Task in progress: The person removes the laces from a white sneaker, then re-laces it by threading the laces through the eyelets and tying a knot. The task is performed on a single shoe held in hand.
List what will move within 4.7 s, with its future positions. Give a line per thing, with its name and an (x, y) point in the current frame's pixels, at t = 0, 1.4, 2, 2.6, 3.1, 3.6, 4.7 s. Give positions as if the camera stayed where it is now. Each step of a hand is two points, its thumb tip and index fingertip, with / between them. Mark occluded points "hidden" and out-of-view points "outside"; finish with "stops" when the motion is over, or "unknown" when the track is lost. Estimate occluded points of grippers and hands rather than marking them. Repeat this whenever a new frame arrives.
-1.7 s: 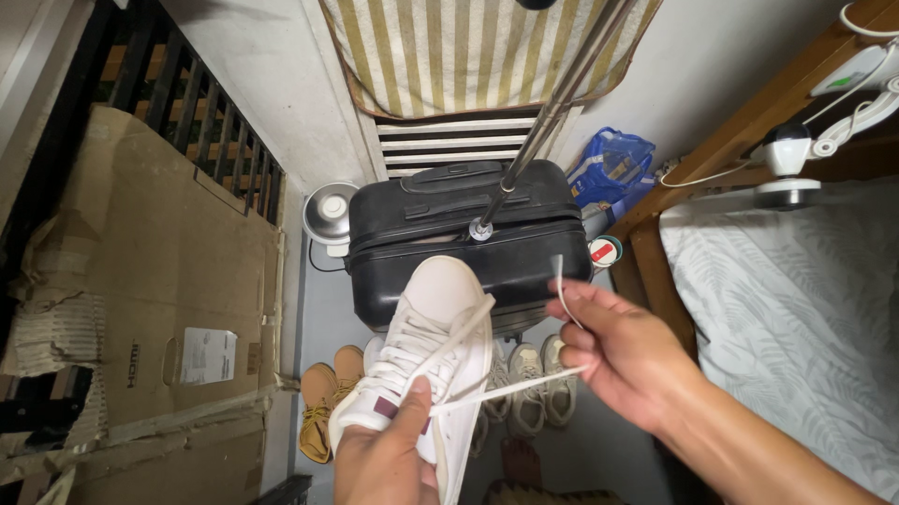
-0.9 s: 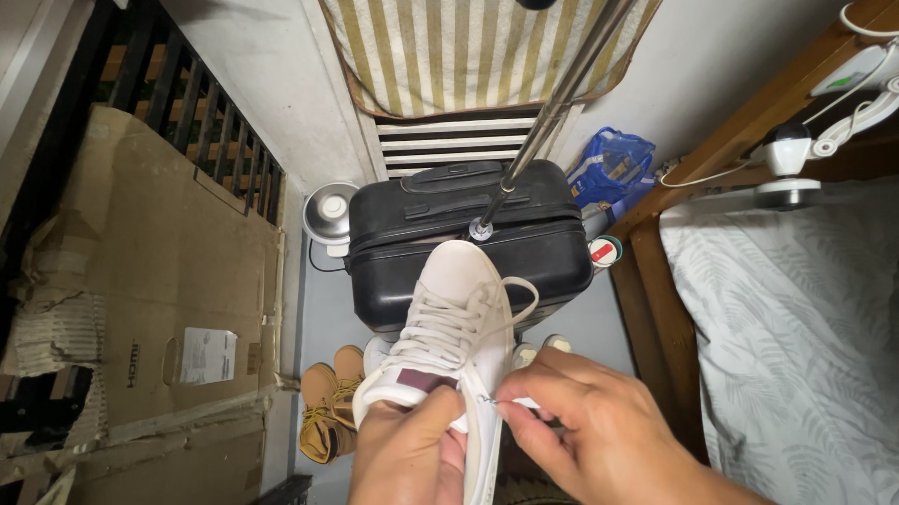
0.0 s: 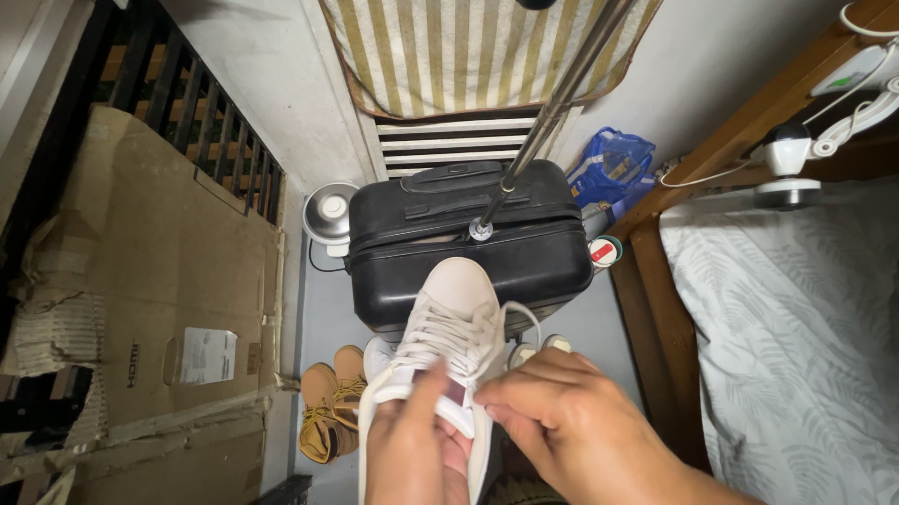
white sneaker with maroon tongue patch: (438, 358) (478, 379) (492, 451) (462, 451) (499, 441) (491, 413) (474, 403)
white shoelace: (499, 344) (517, 393) (506, 392) (490, 448) (513, 399) (499, 392) (491, 389)
left hand: (431, 368)/(438, 349) (442, 430)/(447, 397) (436, 362)/(438, 385) (418, 326)/(388, 373) (415, 297)/(399, 403) (426, 261)/(412, 359) (456, 241)/(488, 340)
right hand: (501, 420)/(485, 394) (464, 484)/(489, 466) (557, 289)/(556, 301) (477, 409)/(479, 395) (504, 315)/(489, 286) (513, 339)/(492, 327) (495, 355)/(484, 332)

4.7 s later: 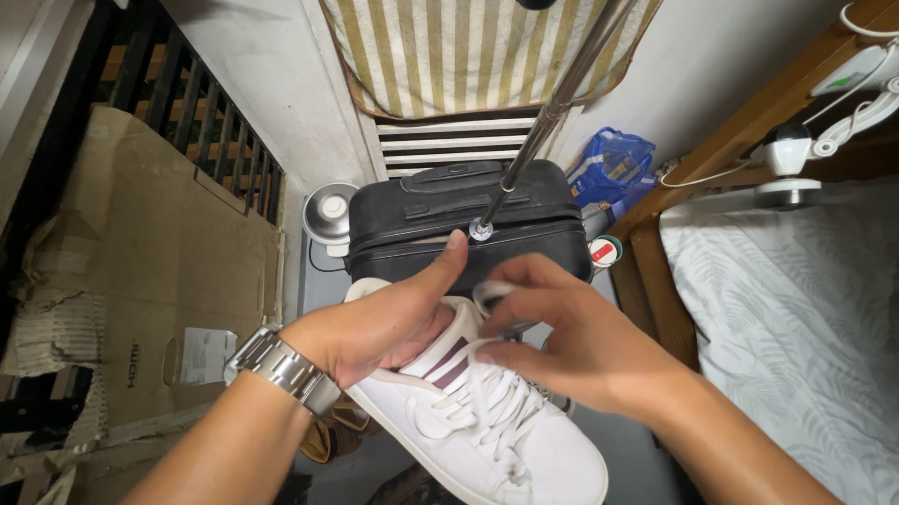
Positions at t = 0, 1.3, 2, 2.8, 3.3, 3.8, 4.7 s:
white sneaker with maroon tongue patch: (475, 404) (504, 413) (527, 452) (541, 446) (464, 417) (337, 391) (426, 407)
white shoelace: (492, 390) (521, 399) (520, 428) (541, 414) (527, 323) (591, 304) (450, 393)
left hand: (457, 241)/(489, 340) (469, 369)/(483, 365) (469, 385)/(480, 403) (483, 330)/(540, 376) (419, 354)/(440, 361) (350, 352)/(347, 360) (443, 358)/(442, 362)
right hand: (495, 355)/(485, 332) (491, 354)/(464, 323) (513, 415)/(509, 402) (510, 318)/(509, 313) (647, 301)/(635, 303) (822, 244)/(812, 243) (487, 357)/(487, 358)

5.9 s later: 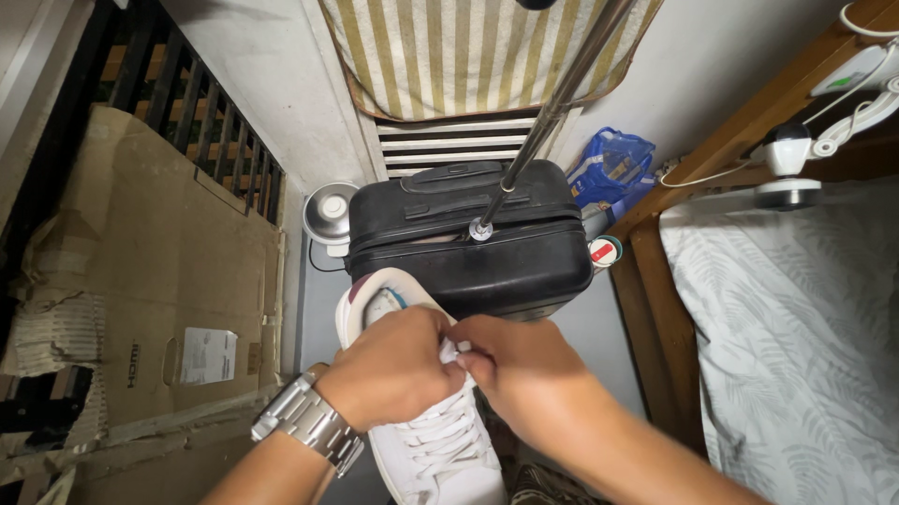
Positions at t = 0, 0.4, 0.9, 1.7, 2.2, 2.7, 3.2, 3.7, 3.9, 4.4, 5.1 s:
white sneaker with maroon tongue patch: (433, 421) (428, 429) (422, 418) (536, 343) (545, 307) (535, 304) (550, 281) (542, 300) (557, 282) (524, 293) (549, 287)
white shoelace: (442, 421) (442, 429) (436, 428) (522, 328) (544, 304) (532, 328) (543, 276) (541, 328) (571, 275) (524, 310) (570, 284)
left hand: (460, 370)/(445, 349) (449, 394)/(432, 381) (428, 376)/(434, 372) (410, 221)/(517, 289) (422, 249)/(535, 280) (395, 256)/(515, 279) (422, 251)/(526, 286) (415, 252)/(526, 285) (434, 250)/(534, 287) (414, 246)/(511, 269) (479, 268)/(506, 279)
right hand: (462, 357)/(451, 333) (464, 373)/(456, 370) (456, 343)/(450, 333) (539, 488)/(526, 464) (532, 378)/(549, 371) (556, 499)/(570, 495) (519, 325)/(533, 319) (547, 426)/(555, 420) (518, 334)/(543, 338) (498, 418)/(517, 420) (499, 334)/(506, 333)

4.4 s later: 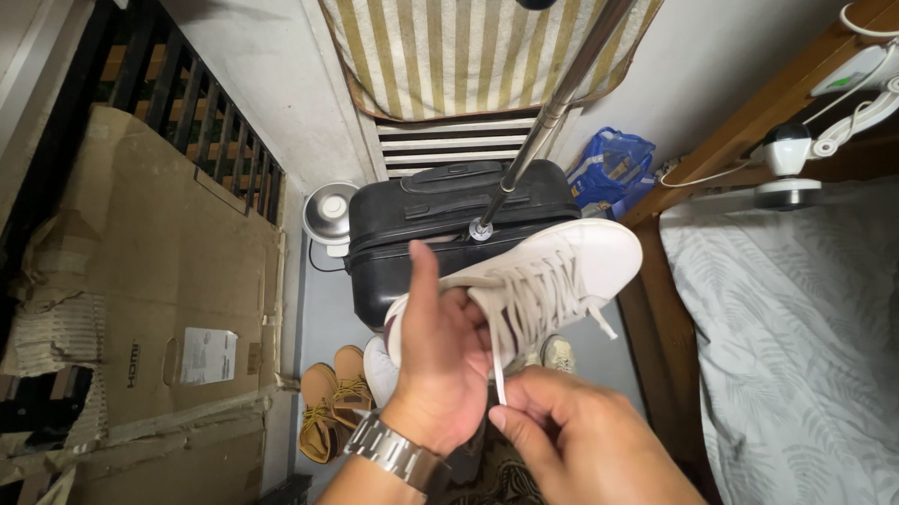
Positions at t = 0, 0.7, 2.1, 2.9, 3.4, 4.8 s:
white sneaker with maroon tongue patch: (523, 295) (547, 288) (513, 302) (429, 319) (450, 311) (464, 341)
white shoelace: (523, 311) (568, 285) (506, 307) (577, 321) (513, 378) (486, 329)
left hand: (412, 247)/(510, 270) (477, 269)/(504, 281) (447, 267)/(476, 279) (398, 297)/(412, 297) (418, 317)/(439, 298) (429, 280)/(449, 315)
right hand: (496, 419)/(516, 421) (497, 335)/(505, 334) (481, 394)/(484, 396) (785, 334)/(764, 322) (678, 380)/(657, 351) (713, 242)/(684, 252)

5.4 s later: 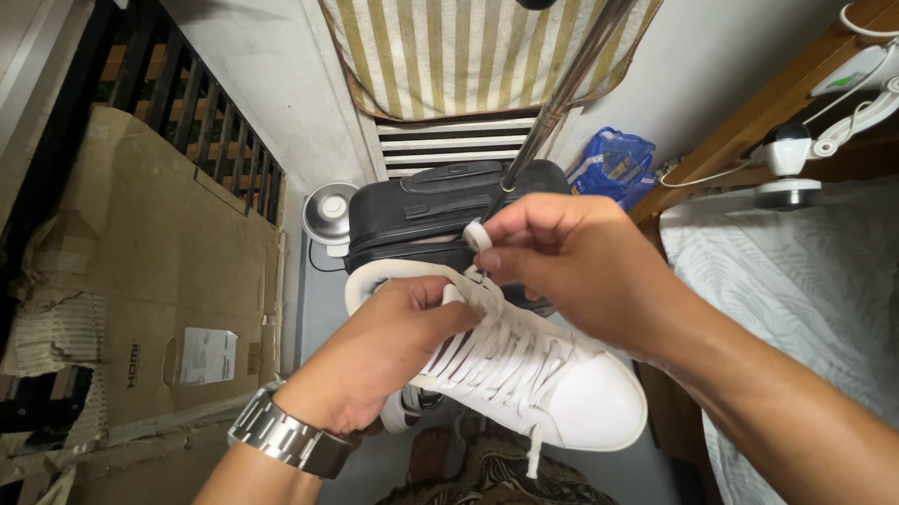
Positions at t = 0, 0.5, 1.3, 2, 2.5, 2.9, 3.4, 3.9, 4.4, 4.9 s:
white sneaker with maroon tongue patch: (499, 358) (500, 366) (500, 373) (493, 377) (493, 401) (496, 405) (492, 404) (485, 405) (478, 402) (462, 395)
white shoelace: (494, 344) (500, 359) (505, 366) (496, 373) (493, 394) (500, 394) (499, 396) (492, 387) (481, 381) (465, 381)
left hand: (477, 312)/(489, 324) (477, 321)/(487, 335) (474, 325)/(485, 335) (479, 325)/(494, 334) (477, 333)/(489, 349) (485, 354)/(500, 359) (493, 361)/(508, 361) (477, 348)/(493, 358) (478, 333)/(486, 350) (470, 308)/(478, 340)
right hand: (496, 265)/(484, 251) (478, 293)/(463, 277) (491, 310)/(468, 299) (486, 310)/(465, 299) (490, 344)/(484, 328) (511, 337)/(502, 338) (511, 354)/(502, 354) (525, 386)/(513, 370) (507, 383)/(511, 363) (491, 375)/(497, 366)

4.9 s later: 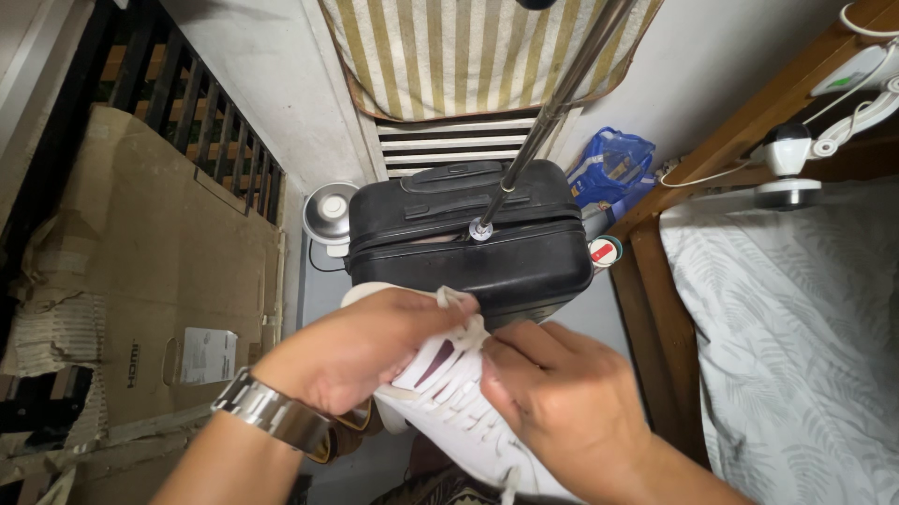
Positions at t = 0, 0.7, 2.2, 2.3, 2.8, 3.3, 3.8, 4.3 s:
white sneaker with maroon tongue patch: (461, 393) (438, 342) (473, 384) (464, 374) (468, 377) (473, 379) stops
white shoelace: (464, 379) (506, 302) (483, 370) (473, 366) (472, 377) (476, 378) stops
left hand: (469, 306)/(477, 338) (384, 264)/(411, 289) (470, 328)/(464, 324) (470, 323)/(461, 319) (498, 308)/(495, 324) (510, 291)/(511, 312) (491, 271)/(496, 302) (492, 271)/(496, 302)
right hand: (491, 373)/(496, 364) (808, 289)/(812, 290) (531, 313)/(514, 310) (528, 310)/(499, 309) (548, 356)/(512, 335) (541, 363)/(500, 353) (516, 380)/(492, 374) (509, 393)/(504, 377)

